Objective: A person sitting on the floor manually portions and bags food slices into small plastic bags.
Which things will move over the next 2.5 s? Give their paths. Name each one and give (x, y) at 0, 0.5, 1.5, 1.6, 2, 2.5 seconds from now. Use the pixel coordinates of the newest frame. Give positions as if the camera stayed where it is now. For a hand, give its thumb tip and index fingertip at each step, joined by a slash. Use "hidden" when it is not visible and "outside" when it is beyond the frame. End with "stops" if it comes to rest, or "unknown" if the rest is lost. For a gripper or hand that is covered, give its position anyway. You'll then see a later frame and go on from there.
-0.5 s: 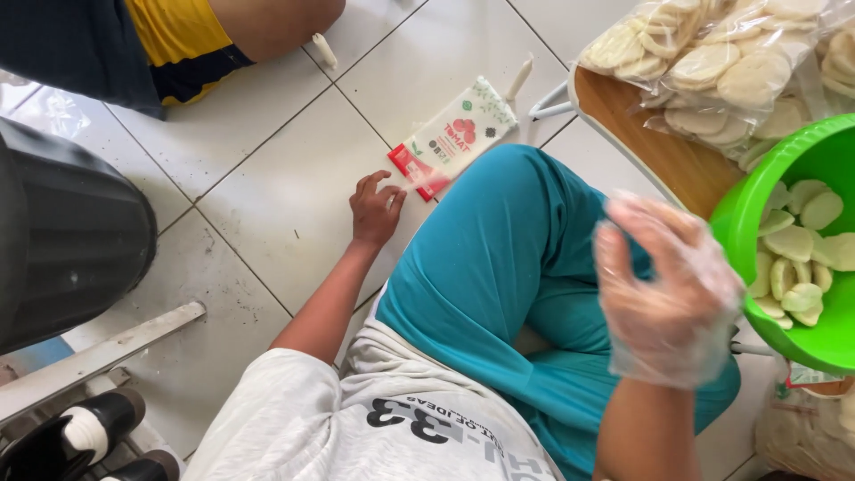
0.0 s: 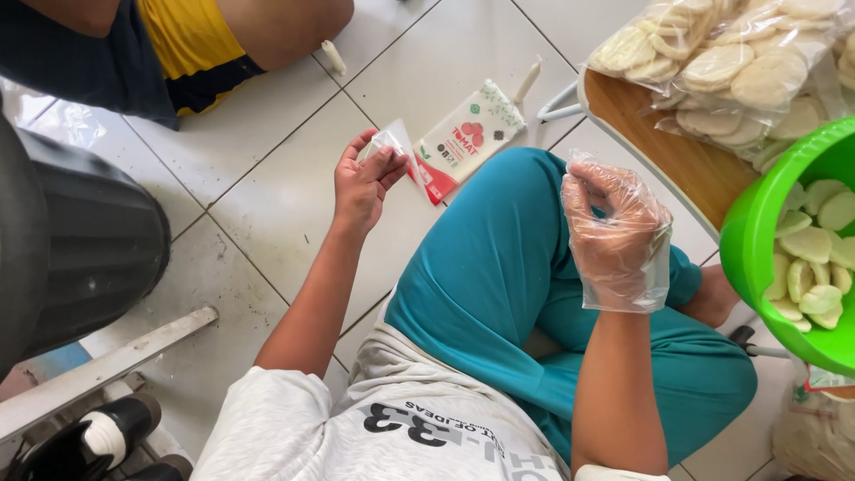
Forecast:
small clear plastic bag: (393, 147) (510, 189) (556, 225) (563, 227) (555, 224) (587, 244)
left hand: (385, 150)/(373, 135) (511, 214)/(514, 181) (551, 88)/(531, 107) (554, 86)/(532, 113) (542, 70)/(527, 108) (555, 140)/(546, 166)
right hand: (570, 176)/(575, 162) (499, 227)/(533, 186) (598, 257)/(584, 243) (610, 263)/(593, 252) (615, 270)/(609, 261) (651, 288)/(646, 285)

